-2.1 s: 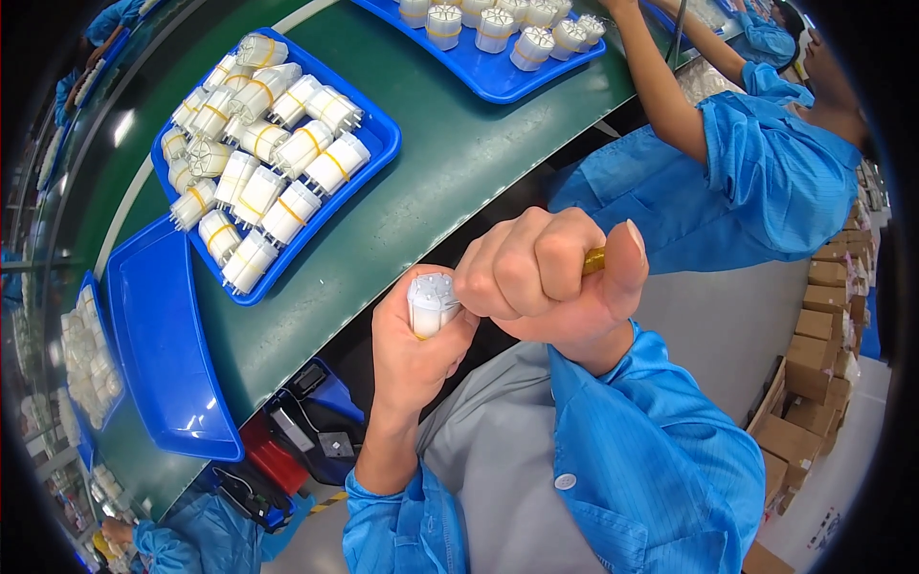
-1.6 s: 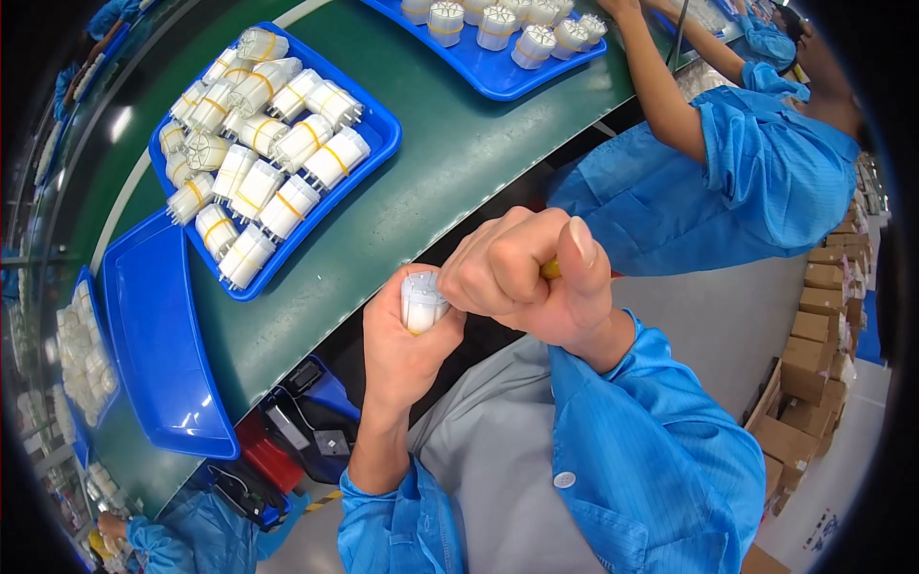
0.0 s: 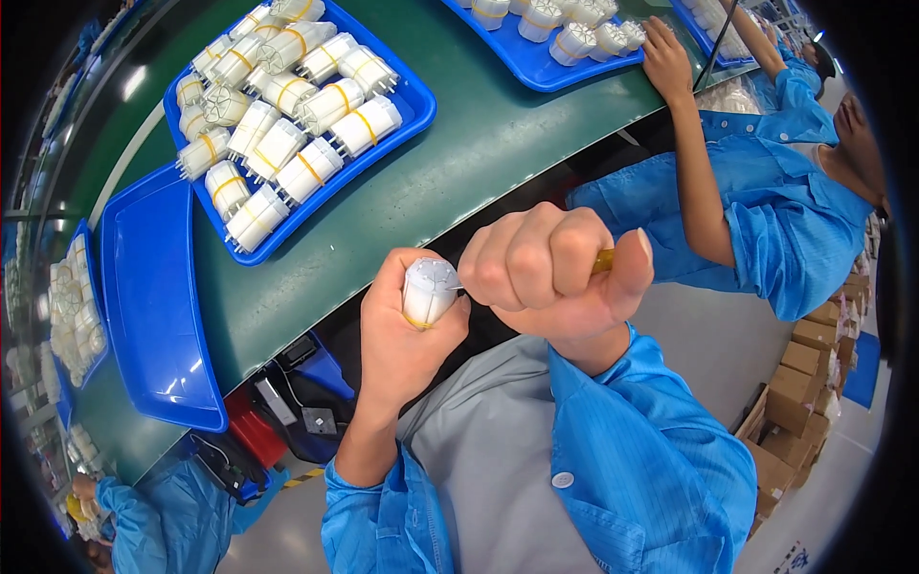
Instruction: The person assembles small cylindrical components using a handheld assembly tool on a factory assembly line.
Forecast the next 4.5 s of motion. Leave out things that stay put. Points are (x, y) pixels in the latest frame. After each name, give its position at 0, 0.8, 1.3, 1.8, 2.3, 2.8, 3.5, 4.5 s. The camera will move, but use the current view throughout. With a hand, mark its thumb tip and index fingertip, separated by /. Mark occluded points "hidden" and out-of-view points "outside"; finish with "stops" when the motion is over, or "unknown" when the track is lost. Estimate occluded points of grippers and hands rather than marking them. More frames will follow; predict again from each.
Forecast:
yellow-handled pick tool: (563, 267) (555, 251) (522, 269) (552, 271) (523, 265) (540, 274) (547, 265) (546, 279)
left hand: (465, 300)/(443, 269) (457, 291)/(429, 264) stops
right hand: (662, 227)/(579, 291) (636, 196)/(575, 269) (562, 225)/(531, 288) (630, 224)/(571, 289) (551, 215)/(536, 282) (614, 244)/(560, 295) (618, 226)/(566, 286) (620, 248)/(566, 298)

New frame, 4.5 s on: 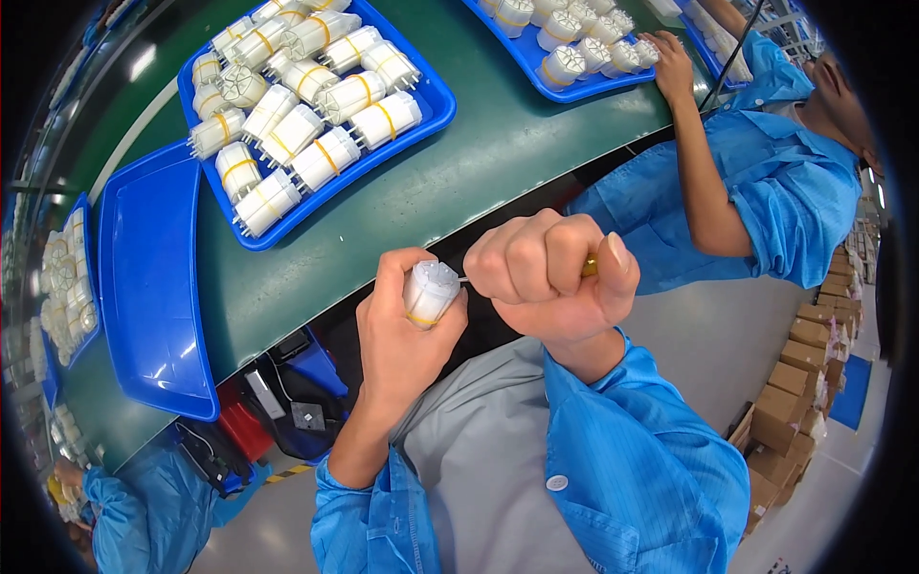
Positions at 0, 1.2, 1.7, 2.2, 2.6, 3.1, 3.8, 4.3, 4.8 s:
yellow-handled pick tool: (557, 270) (541, 272) (565, 262) (564, 264) (479, 274) (398, 51) (510, 5) (514, 128) (492, 145)
rubber-banded bundle of white components: (431, 291) (435, 292) (426, 288) (429, 304) (390, 260) (341, 54) (333, 57) stops
rubber-banded bundle of white components: (514, 14) (514, 14) (514, 14) (514, 14) (514, 14) (514, 14) (519, 18) (493, 120) (490, 139)
left hand: (460, 291)/(431, 261) (458, 292)/(428, 257) (468, 305)/(440, 254) (432, 317)/(449, 260) (366, 277)/(378, 209) (405, 241)/(354, 192) (402, 243)/(375, 203) (398, 244)/(382, 213) (403, 243)/(389, 217)
right hand: (630, 240)/(573, 292) (584, 269)/(559, 300) (631, 224)/(596, 279) (637, 227)/(599, 274) (413, 293)/(414, 238) (355, 68)/(369, 34) (502, 13)/outside (495, 134)/(497, 101) (489, 153)/(475, 118)

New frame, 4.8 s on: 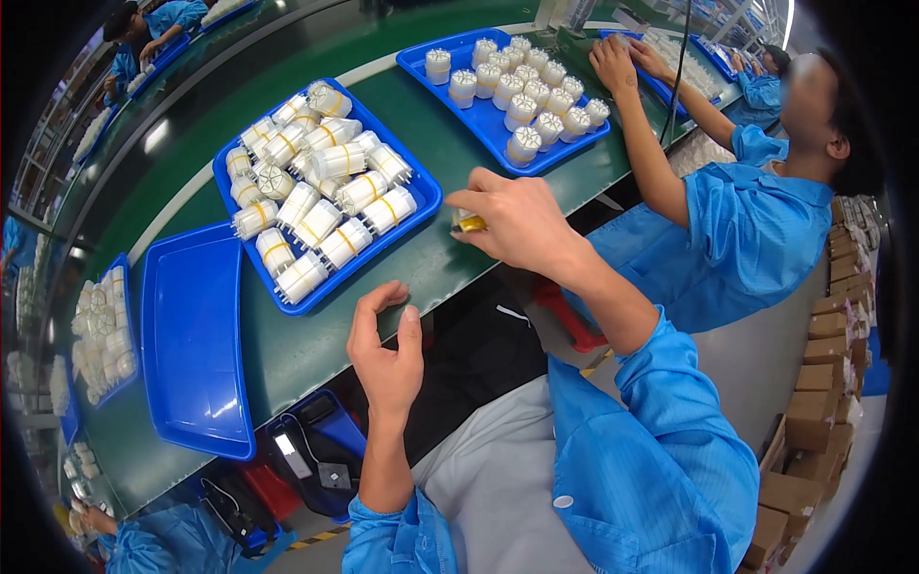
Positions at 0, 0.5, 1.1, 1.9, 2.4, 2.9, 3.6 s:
yellow-handled pick tool: (472, 222) (536, 262) (552, 301) (532, 298) (511, 282) (524, 302) (534, 292)
rubber-banded bundle of white components: (468, 218) (413, 311) (443, 341) (436, 338) (436, 331) (437, 339) (427, 335)
left hand: (410, 309)/(396, 289) (433, 321)/(418, 282) (483, 348)/(469, 334) (472, 340)/(449, 327) (464, 335)/(443, 316) (463, 341)/(444, 319) (454, 332)/(434, 321)
right hand: (470, 229)/(456, 202) (549, 229)/(527, 279) (619, 248)/(564, 324) (589, 250)/(543, 320) (542, 220)/(524, 297) (584, 257)/(539, 322) (589, 238)/(552, 307)

